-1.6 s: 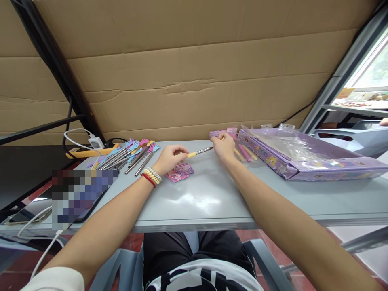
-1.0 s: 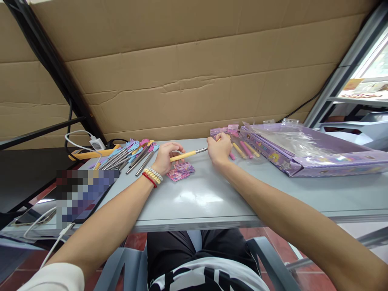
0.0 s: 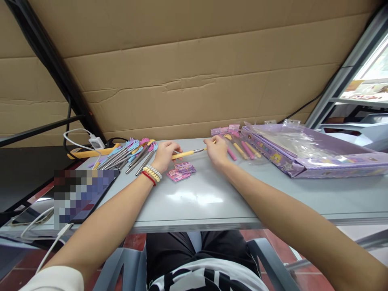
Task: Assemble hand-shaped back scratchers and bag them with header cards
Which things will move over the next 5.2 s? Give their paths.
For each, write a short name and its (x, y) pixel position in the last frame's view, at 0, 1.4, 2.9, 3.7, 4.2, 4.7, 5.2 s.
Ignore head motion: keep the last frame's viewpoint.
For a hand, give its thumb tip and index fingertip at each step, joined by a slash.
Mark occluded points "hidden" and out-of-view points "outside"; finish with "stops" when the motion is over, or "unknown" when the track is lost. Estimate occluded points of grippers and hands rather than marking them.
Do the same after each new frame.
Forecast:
yellow telescopic back scratcher: (194, 152) (193, 154) (208, 128) (209, 134) (211, 129) (206, 135) (185, 144)
left hand: (180, 146)/(179, 149) (185, 158)/(183, 162) (143, 134)/(147, 133) (145, 141)/(145, 140) (147, 136)/(149, 135) (164, 142)/(167, 144) (184, 146)/(183, 149)
right hand: (206, 141)/(210, 144) (195, 154)/(208, 155) unknown

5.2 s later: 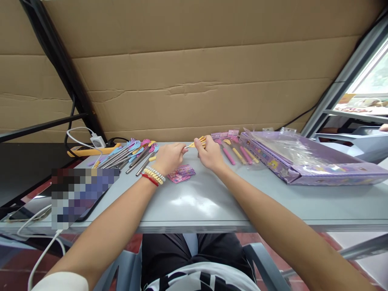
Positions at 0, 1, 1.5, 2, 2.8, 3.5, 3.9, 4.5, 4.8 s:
yellow telescopic back scratcher: (186, 147) (207, 137) (208, 138) (200, 140) (192, 140) (196, 139) (184, 150) (184, 154) (186, 149)
left hand: (185, 149)/(184, 151) (146, 140)/(147, 140) (148, 141)/(149, 141) (167, 146)/(167, 148) (168, 144)/(169, 146) (156, 145)/(157, 144) (177, 150)/(177, 153) (184, 157)/(182, 157) (180, 152)/(170, 159)
right hand: (196, 140)/(200, 145) (292, 129)/(287, 129) (299, 129)/(289, 129) (254, 127)/(248, 133) (233, 130)/(230, 134) (260, 125)/(256, 129) (201, 140)/(205, 153) (202, 144)/(205, 152) (205, 140)/(209, 148)

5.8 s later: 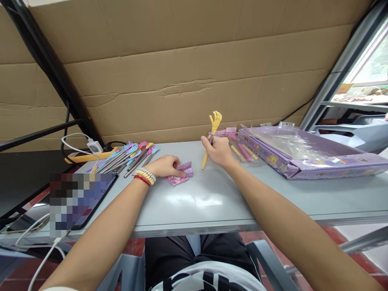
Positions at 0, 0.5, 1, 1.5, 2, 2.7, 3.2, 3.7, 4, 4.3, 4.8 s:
yellow telescopic back scratcher: (211, 140) (200, 150) (202, 162) (193, 159) (192, 154) (192, 156) (195, 157) stops
left hand: (186, 176)/(178, 171) (187, 170)/(182, 168) (183, 167)/(178, 169) (181, 157)/(180, 152) (173, 147)/(174, 149) (171, 146)/(172, 149) (176, 149)/(175, 147) (175, 150)/(173, 149) (175, 150)/(173, 149) (175, 150)/(173, 149) (177, 152)/(174, 153)
right hand: (203, 138)/(212, 149) (195, 154)/(205, 158) (196, 163)/(203, 166) (193, 161)/(197, 166) (193, 157)/(202, 164) (196, 162)/(202, 164) (195, 161)/(203, 164) (196, 162)/(201, 165) (196, 163)/(201, 165) (196, 162)/(201, 165) (198, 158)/(199, 161)

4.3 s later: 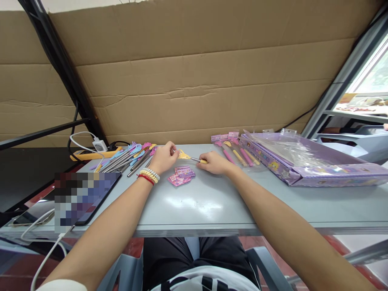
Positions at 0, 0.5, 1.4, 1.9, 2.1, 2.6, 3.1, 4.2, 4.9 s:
yellow telescopic back scratcher: (198, 160) (199, 158) (196, 160) (196, 160) (192, 155) (181, 151) (154, 142) (159, 143) (161, 147)
clear plastic bag: hidden hidden hidden hidden hidden hidden hidden (239, 124) (191, 144)
left hand: (178, 152)/(176, 151) (180, 154)/(177, 154) (178, 159)/(179, 159) (175, 159)/(179, 159) (173, 152)/(175, 152) (190, 150)/(188, 153) (155, 127)/(158, 141) (164, 132)/(163, 145) (173, 140)/(168, 147)
right hand: (198, 165)/(203, 167) (200, 161)/(201, 164) (199, 163)/(199, 165) (199, 164)/(199, 165) (199, 161)/(201, 164) (190, 160)/(197, 166) (226, 138)/(235, 128) (218, 142)/(217, 128) (195, 153)/(208, 157)

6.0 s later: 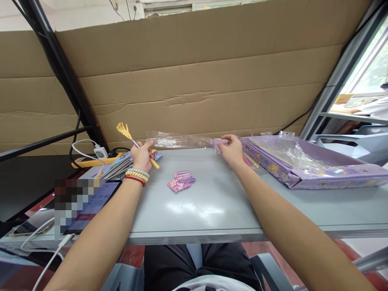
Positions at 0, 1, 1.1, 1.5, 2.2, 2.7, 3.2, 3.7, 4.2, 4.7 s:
yellow telescopic back scratcher: (138, 145) (178, 155) (171, 152) (168, 151) (185, 153) (186, 156) (187, 155) (188, 153) (199, 147) (202, 152)
clear plastic bag: (184, 141) (195, 173) (189, 169) (189, 165) (218, 136) (219, 136) (215, 137) (211, 139) (221, 136) (226, 136)
left hand: (154, 141)/(142, 146) (195, 165)/(176, 161) (190, 158)/(172, 157) (185, 150)/(171, 155) (188, 155)/(186, 163) (187, 158)/(186, 160) (188, 157)/(186, 160) (190, 157)/(185, 156) (187, 155)/(183, 150) (191, 159)/(184, 145)
right hand: (216, 144)/(221, 139) (211, 139)/(216, 138) (210, 139)/(210, 143) (189, 178)/(191, 176) (208, 145)/(210, 143) (212, 139)/(212, 141) (206, 139)/(203, 144) (199, 145)/(198, 149) (211, 137)/(209, 141) (193, 153)/(192, 155)

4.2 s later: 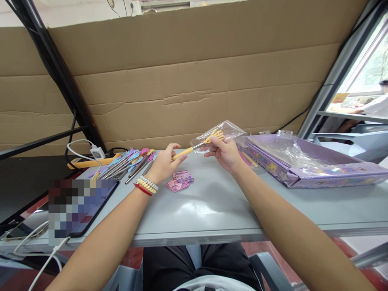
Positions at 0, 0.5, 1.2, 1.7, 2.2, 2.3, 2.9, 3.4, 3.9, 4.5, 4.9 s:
yellow telescopic back scratcher: (198, 146) (201, 151) (195, 183) (171, 151) (168, 148) (167, 148) (167, 148) (176, 144) (180, 146) (173, 144) (170, 142)
clear plastic bag: (219, 135) (225, 135) (193, 153) (160, 142) (157, 140) (158, 140) (157, 141) (174, 142) (180, 143) (172, 142) (169, 140)
left hand: (186, 155)/(181, 150) (190, 159)/(183, 145) (198, 161)/(195, 165) (170, 141)/(166, 144) (171, 142)/(168, 144) (172, 142)/(168, 145) (171, 141)/(169, 146) (189, 152)/(185, 157) (192, 157)/(188, 162) (187, 154)/(183, 157) (184, 153)/(181, 152)
right hand: (210, 137)/(208, 140) (192, 152)/(190, 154) (191, 181)/(193, 185) (188, 172)/(191, 175) (185, 168)/(189, 169) (184, 169)/(191, 169) (185, 165)/(193, 166) (185, 170)/(192, 161) (185, 168)/(192, 163) (193, 167)/(186, 167) (186, 171)/(185, 172)

